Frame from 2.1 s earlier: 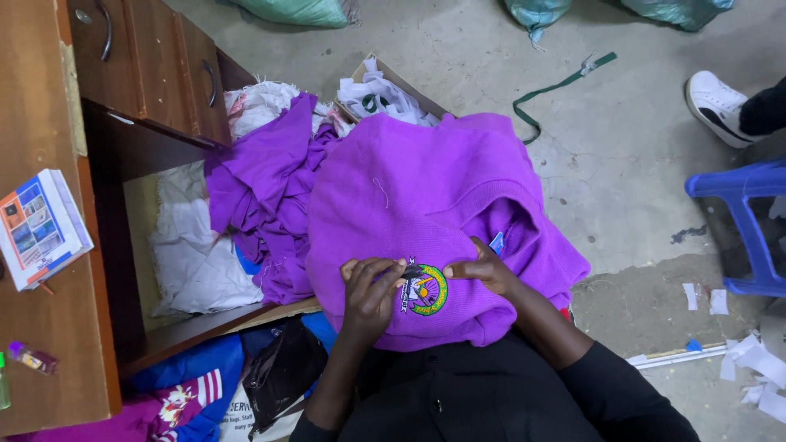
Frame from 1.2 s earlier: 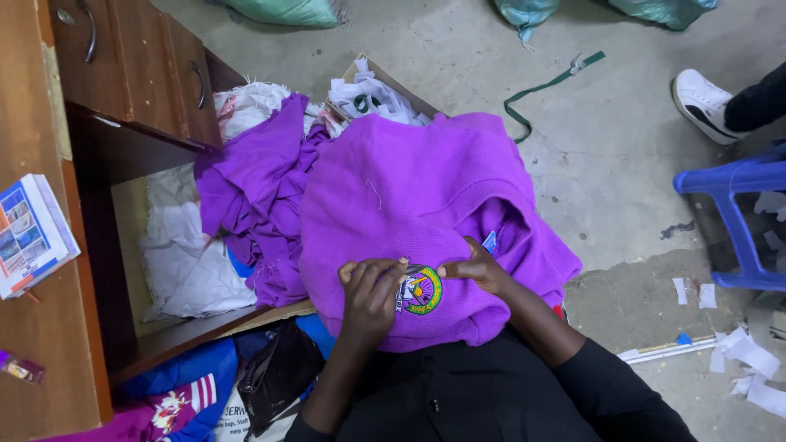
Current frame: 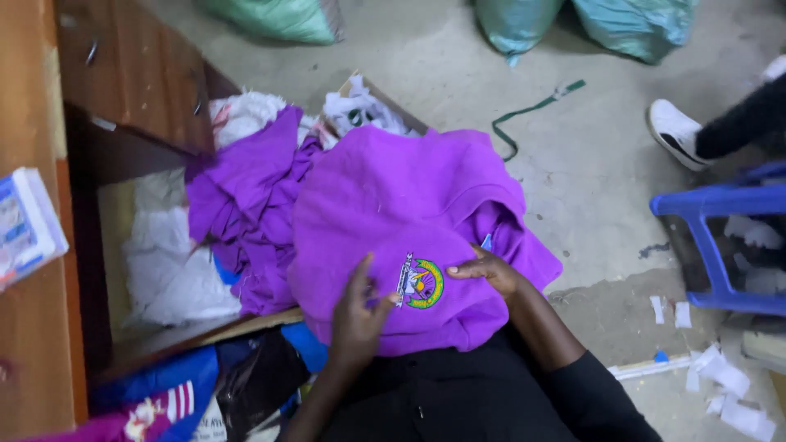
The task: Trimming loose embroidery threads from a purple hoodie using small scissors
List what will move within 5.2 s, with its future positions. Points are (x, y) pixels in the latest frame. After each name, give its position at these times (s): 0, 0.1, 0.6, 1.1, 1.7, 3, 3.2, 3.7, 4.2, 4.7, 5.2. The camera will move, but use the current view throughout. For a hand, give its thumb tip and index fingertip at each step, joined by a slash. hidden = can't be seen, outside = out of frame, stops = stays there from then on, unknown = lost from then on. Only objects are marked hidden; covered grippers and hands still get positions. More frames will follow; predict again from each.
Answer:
small thread scissors: (399, 286) (399, 287) (410, 304) (407, 304) (413, 299) (412, 298) (415, 297) (411, 302) (414, 306) (409, 309) (408, 310)
left hand: (389, 295)/(369, 259) (402, 306)/(388, 266) (411, 315)/(411, 287) (407, 315)/(406, 288) (407, 304)/(418, 283) (405, 304)/(415, 281) (410, 305)/(422, 287) (403, 309)/(413, 287) (408, 312)/(420, 296) stops
right hand: (461, 283)/(450, 273) (461, 281)/(450, 274) (462, 277)/(449, 274) (461, 280)/(449, 273) (444, 272)/(435, 250) (460, 273)/(454, 254) (449, 274)/(442, 253) (443, 275)/(436, 251) (448, 275)/(441, 253) (451, 278)/(428, 254) (454, 280)/(443, 269)

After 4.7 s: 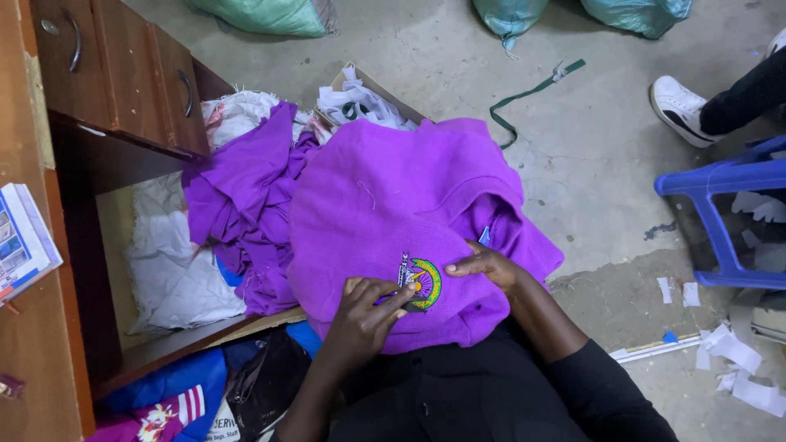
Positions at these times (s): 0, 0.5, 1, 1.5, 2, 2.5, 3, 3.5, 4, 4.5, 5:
small thread scissors: (407, 304) (406, 305) (415, 305) (410, 302) (383, 291) (379, 310) (381, 313) (378, 316) (375, 316) (376, 314) (379, 309)
left hand: (403, 309)/(413, 286) (401, 307)/(416, 288) (406, 310)/(418, 291) (403, 305)/(416, 288) (380, 301)/(384, 276) (376, 316)/(378, 295) (376, 318)/(381, 297) (372, 319)/(377, 299) (368, 320)/(376, 300) (371, 319)/(378, 299) (372, 314)/(381, 307)
right hand: (449, 271)/(426, 247) (453, 271)/(442, 261) (448, 268)/(432, 247) (450, 267)/(439, 249) (453, 278)/(430, 251) (463, 281)/(434, 264) (465, 274)/(436, 258) (467, 267)/(439, 251) (467, 264)/(438, 248) (470, 262)/(442, 247) (490, 275)/(463, 260)

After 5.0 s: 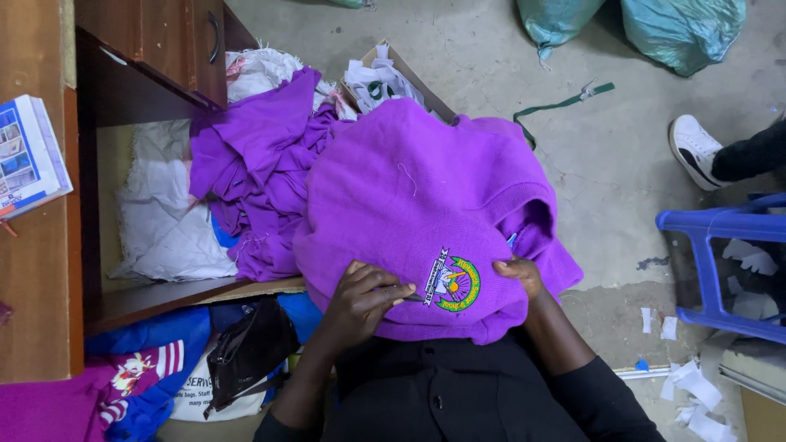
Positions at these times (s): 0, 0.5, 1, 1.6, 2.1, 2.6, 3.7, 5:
small thread scissors: (409, 296) (409, 295) (412, 290) (414, 290) (414, 291) (413, 293) (407, 285) (404, 312)
left hand: (402, 299)/(412, 294) (401, 299)/(411, 288) (404, 296)/(414, 284) (405, 296)/(417, 280) (407, 297)/(418, 281) (405, 297)/(418, 282) (402, 292)/(415, 277) (412, 321)/(407, 293)
right hand: (509, 279)/(482, 260) (508, 286)/(481, 266) (510, 289)/(483, 268) (512, 293)/(486, 271) (504, 277)/(479, 256) (493, 261)/(469, 241) (492, 264)/(469, 242) (486, 268)/(460, 247)

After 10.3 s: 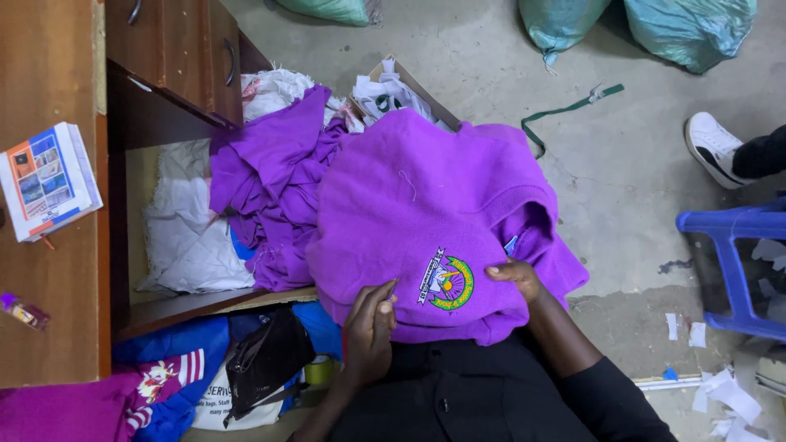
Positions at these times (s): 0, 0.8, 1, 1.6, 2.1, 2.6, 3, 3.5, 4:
small thread scissors: (408, 311) (390, 315) (392, 302) hidden hidden hidden hidden hidden hidden
left hand: (386, 304)/(394, 281) (413, 315)/(415, 324) (413, 303)/(408, 315) (373, 288)/(381, 286) (416, 277)/(429, 252) (414, 272)/(429, 252) (387, 267)/(394, 243) (382, 260)/(383, 236) (344, 257)/(342, 233)
right hand: (487, 272)/(460, 261) (485, 277)/(471, 267) (481, 285)/(461, 268) (465, 268)/(453, 251) (466, 246)/(451, 240) (464, 263)/(456, 253) (477, 257)/(474, 241) (464, 254)/(459, 235) (471, 265)/(462, 250)

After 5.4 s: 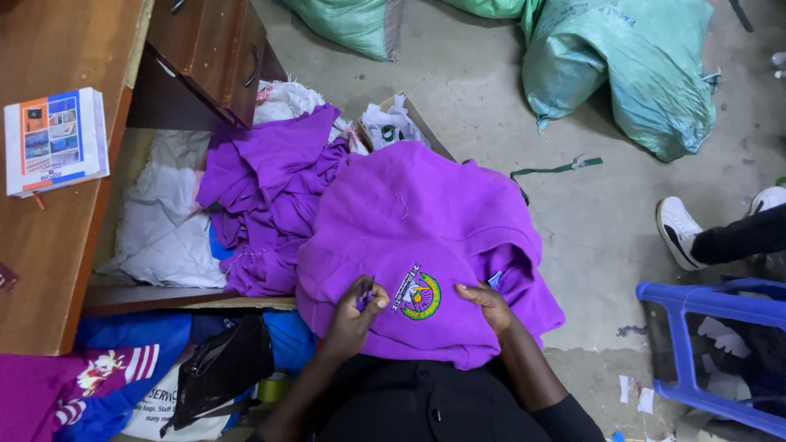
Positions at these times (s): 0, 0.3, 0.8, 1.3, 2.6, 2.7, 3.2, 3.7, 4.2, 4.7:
small thread scissors: (366, 296) (384, 311) (400, 320) (398, 321) (402, 321) (403, 321) (400, 319) (394, 314) (402, 309) (404, 310)
left hand: (385, 296)/(385, 300) (399, 319)/(398, 288) (404, 311)/(410, 309) (418, 320)/(415, 304) (396, 329)/(408, 306) (398, 325)/(409, 305) (395, 324)/(405, 309) (398, 321)/(407, 307) (402, 318)/(408, 301) (404, 313)/(410, 298)
right hand: (458, 289)/(448, 273) (460, 292)/(447, 282) (457, 306)/(453, 285) (457, 306)/(453, 286) (458, 297)/(450, 283) (458, 290)/(445, 280) (470, 288)/(463, 272) (470, 289)/(464, 273) (466, 291)/(460, 274) (457, 301)/(452, 286)

